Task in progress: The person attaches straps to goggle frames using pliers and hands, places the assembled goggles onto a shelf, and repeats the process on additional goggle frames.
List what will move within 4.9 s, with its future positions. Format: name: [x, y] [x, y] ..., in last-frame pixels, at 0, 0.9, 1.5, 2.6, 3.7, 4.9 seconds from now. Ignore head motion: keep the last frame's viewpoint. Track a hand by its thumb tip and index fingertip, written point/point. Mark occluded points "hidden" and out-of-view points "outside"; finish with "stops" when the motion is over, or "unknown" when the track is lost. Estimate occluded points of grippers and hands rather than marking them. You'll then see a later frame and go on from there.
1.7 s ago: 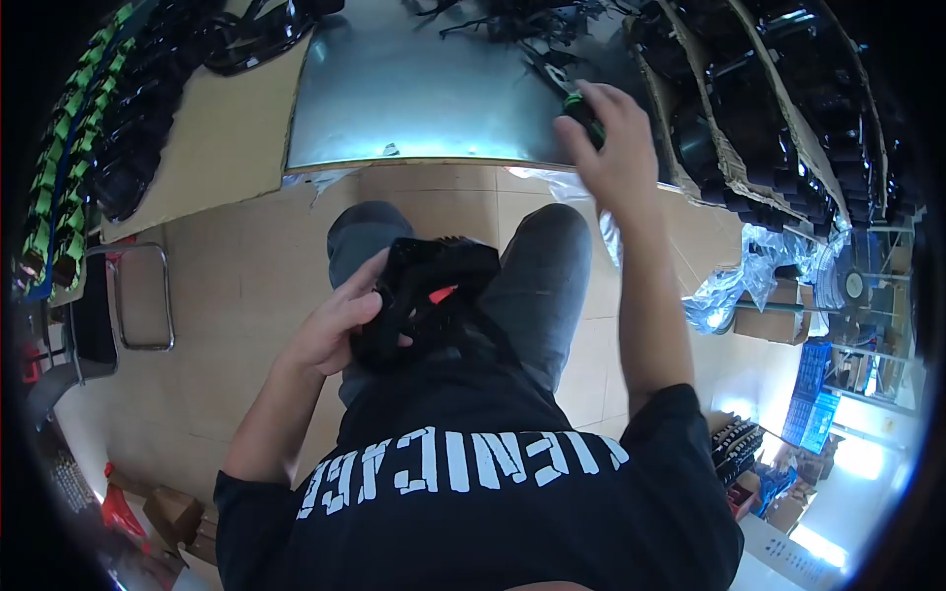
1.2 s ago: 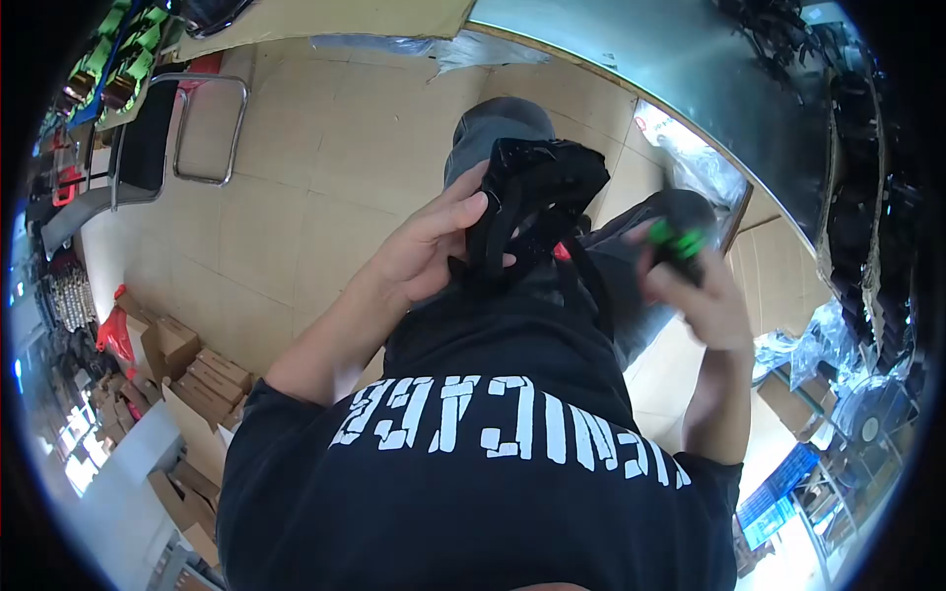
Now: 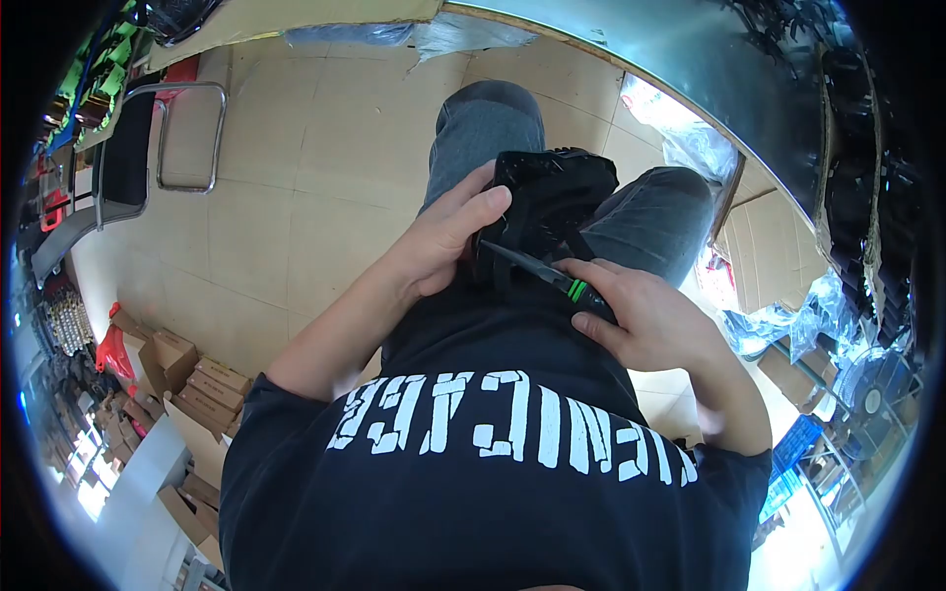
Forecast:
black goggles with foam padding: [541, 207] [546, 225] [546, 228] [550, 237] [510, 164] [606, 268]
green-handled needle-nose pliers: [565, 284] [567, 293] [568, 296] [570, 307] [706, 252] [710, 178]
left hand: [506, 184]/[519, 169] [524, 203]/[525, 177] [522, 206]/[526, 176] [524, 222]/[527, 186] [430, 135]/[554, 141] [567, 230]/[575, 200]
right hand: [581, 323]/[565, 266] [588, 330]/[570, 283] [591, 332]/[571, 280] [595, 342]/[574, 292] [698, 328]/[672, 229] [670, 234]/[685, 147]

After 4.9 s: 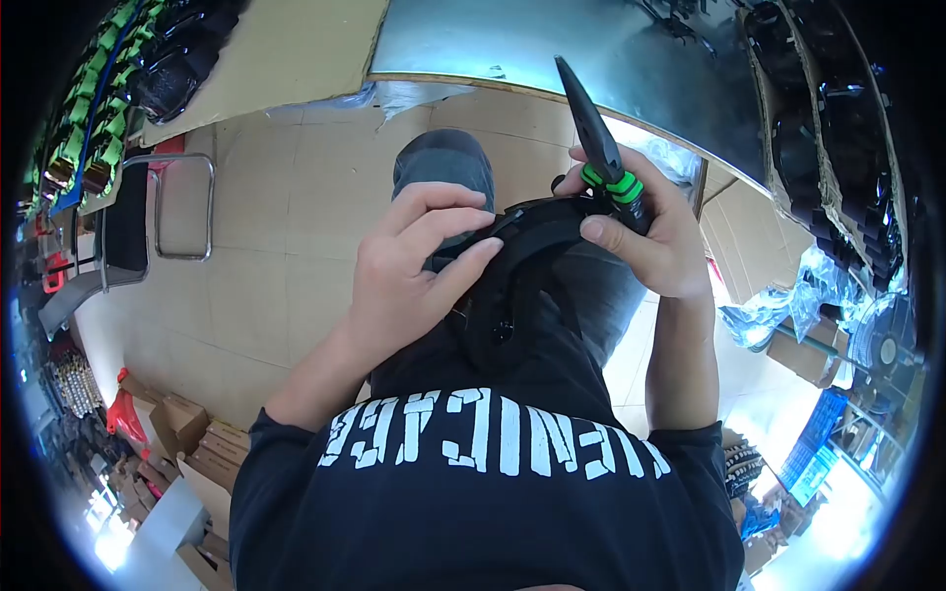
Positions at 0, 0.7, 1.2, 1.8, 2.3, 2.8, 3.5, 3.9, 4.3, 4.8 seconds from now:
black goggles with foam padding: [525, 269] [517, 269] [509, 274] [504, 276] [443, 247] [439, 251] [449, 241] [459, 243] [471, 248] [481, 258]
green-handled needle-nose pliers: [606, 165] [595, 165] [586, 181] [582, 187] [560, 262] [547, 271] [527, 283] [518, 280] [518, 298] [519, 319]
left hand: [484, 243]/[483, 215] [476, 231]/[471, 217] [486, 230]/[539, 189] [490, 249]/[533, 197] [407, 213]/[438, 161] [395, 195]/[442, 175] [414, 235]/[430, 165] [425, 249]/[442, 179] [440, 265]/[464, 202] [449, 273]/[479, 218]
right hand: [582, 227]/[579, 146] [569, 228]/[567, 147] [564, 243]/[557, 152] [558, 250]/[550, 161] [567, 314]/[545, 238] [556, 320]/[533, 248] [548, 319]/[528, 249] [541, 319]/[525, 247] [540, 333]/[522, 264] [542, 360]/[525, 297]

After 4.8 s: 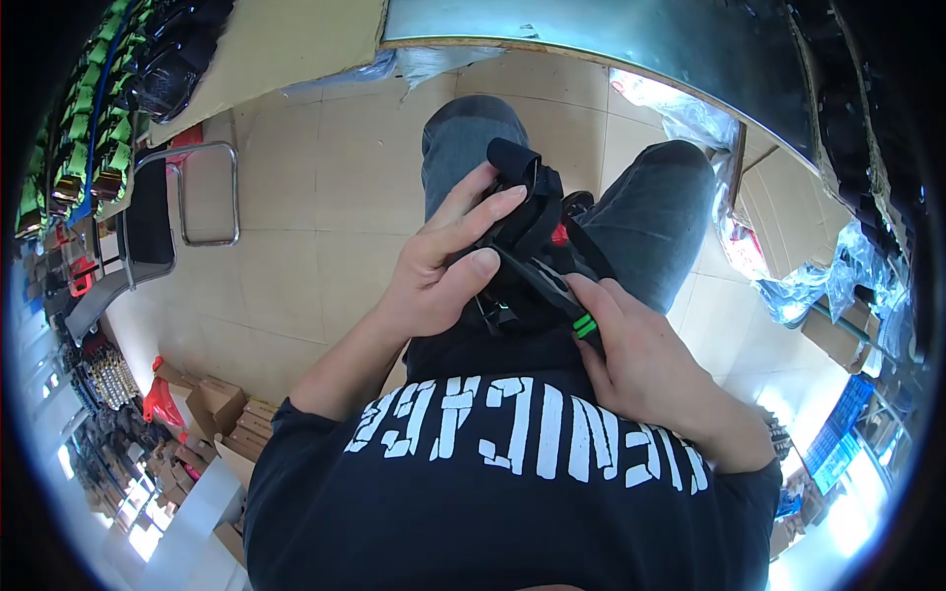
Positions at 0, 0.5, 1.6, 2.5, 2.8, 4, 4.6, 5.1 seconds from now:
black goggles with foam padding: [523, 239] [520, 238] [429, 233] [525, 222] [531, 222] [547, 232] [554, 237] [509, 214]
green-handled needle-nose pliers: [565, 303] [565, 301] [613, 264] [582, 280] [581, 281] [586, 303] [591, 318] [629, 268]
left hand: [488, 256]/[519, 195] [487, 251]/[512, 187] [397, 145]/[497, 125] [486, 235]/[516, 149] [500, 242]/[524, 155] [517, 262]/[552, 185] [524, 266]/[560, 194] [442, 131]/[496, 98]
right hand: [588, 347]/[571, 279] [586, 343]/[574, 275] [618, 326]/[603, 236] [611, 316]/[588, 233] [612, 318]/[591, 240] [613, 336]/[594, 269] [612, 355]/[602, 289] [630, 325]/[625, 242]

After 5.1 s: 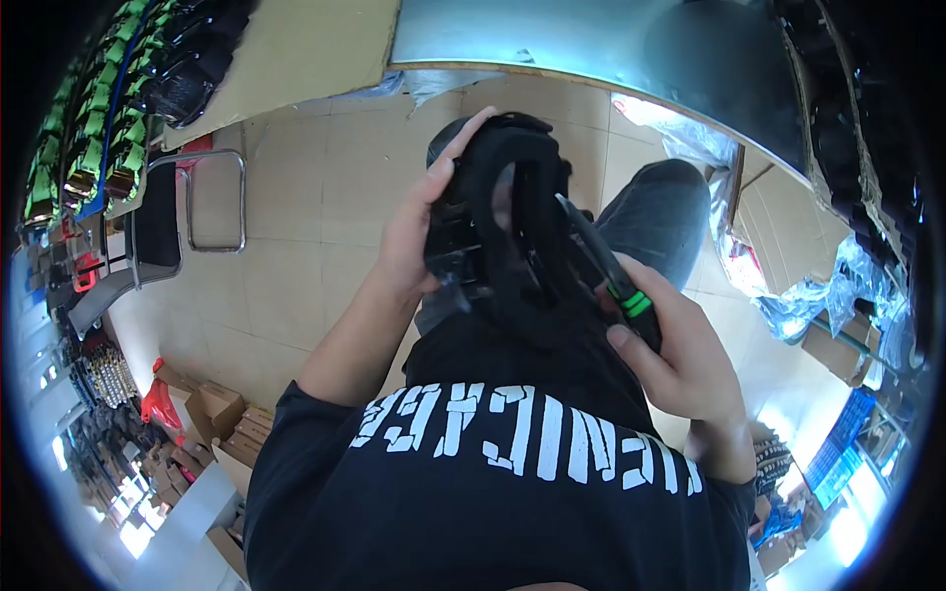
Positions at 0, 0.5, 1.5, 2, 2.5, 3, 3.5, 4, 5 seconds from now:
black goggles with foam padding: [503, 229] [419, 248] [567, 118] hidden hidden hidden hidden hidden hidden
green-handled needle-nose pliers: [618, 281] [742, 61] [752, 74] stops
black goggles with foam padding: hidden hidden outside outside outside outside outside [419, 198] [475, 213]
black strap piece: hidden hidden hidden hidden hidden hidden hidden [715, 4] [554, 206]
left hand: [440, 151]/[493, 119] [375, 152]/[454, 110] [510, 52]/[501, 0] [489, 74]/[514, 58] [413, 67]/[457, 52] [411, 48]/[428, 19] outside [358, 207]/[393, 184] [504, 217]/[491, 231]
right hand: [617, 335]/[612, 256] [743, 76]/[745, 37] [587, 274]/[590, 188] unknown

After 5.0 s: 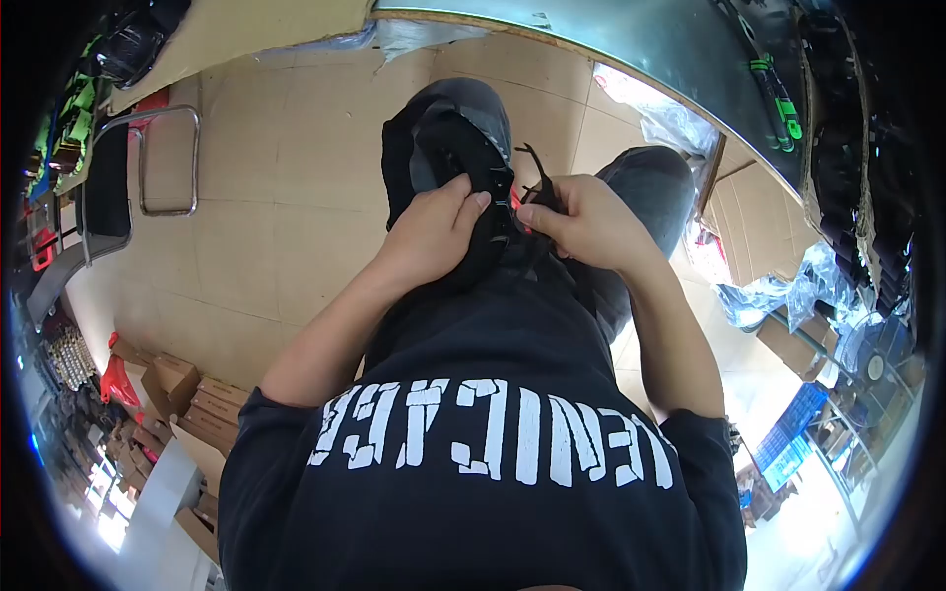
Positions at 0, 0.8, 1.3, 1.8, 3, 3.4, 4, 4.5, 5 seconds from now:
black goggles with foam padding: [448, 185] [459, 187] [467, 187] [470, 188] [476, 193] [471, 196] [473, 197] [489, 185] [498, 187]
black strap piece: [541, 188] [534, 189] [532, 193] [533, 201] [532, 207] [521, 224] [524, 217] hidden hidden
left hand: [484, 195]/[466, 207] [491, 196]/[472, 206] [493, 199]/[474, 208] [494, 210]/[478, 215] [499, 211]/[488, 204] [486, 218]/[475, 230] [487, 219]/[471, 238] [467, 191]/[451, 235] [476, 192]/[463, 241]
right hand: [520, 212]/[533, 222] [513, 216]/[529, 240] [513, 211]/[530, 226] [508, 217]/[531, 233] [522, 204]/[545, 218] [510, 243]/[530, 277] [512, 232]/[538, 271] [516, 260]/[512, 246] [526, 271]/[530, 263]

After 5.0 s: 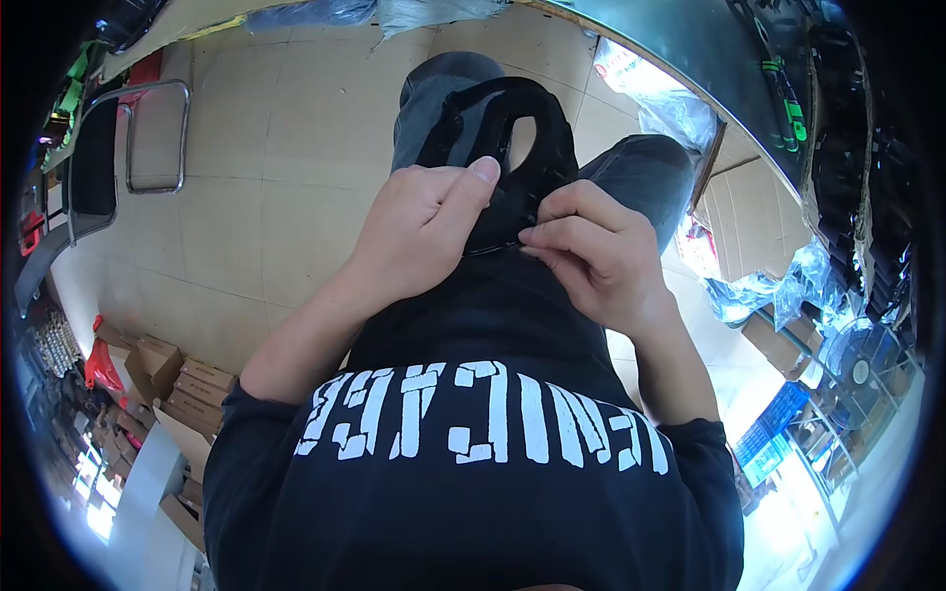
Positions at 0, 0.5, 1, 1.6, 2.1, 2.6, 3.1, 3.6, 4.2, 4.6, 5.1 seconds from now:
green-handled needle-nose pliers: [779, 89] [779, 89] [779, 89] [779, 89] [779, 89] [779, 89] [779, 89] [771, 72] [575, 237] [558, 241] [541, 248]
black goggles with foam padding: [506, 163] [541, 144] [546, 230] [553, 239] [552, 248] [533, 269] [535, 273] [512, 189] [481, 154] [488, 158] [506, 174]
left hand: [489, 163]/[468, 216] [576, 246]/[548, 233] [543, 226]/[543, 128] [546, 262]/[555, 178] [556, 261]/[558, 185] [581, 234]/[561, 202] [562, 254]/[553, 198] [461, 161]/[478, 128] [419, 133]/[466, 130] [440, 139]/[473, 121] [468, 168]/[480, 136]
right hand: [535, 249]/[541, 240] [595, 116]/[600, 94] [589, 195]/[591, 177] [588, 206]/[596, 191] [575, 213]/[584, 202] [559, 234]/[570, 210] [559, 249]/[549, 227] [769, 84]/[787, 64] [585, 283]/[563, 228] [576, 282]/[549, 222] [558, 291]/[542, 239]

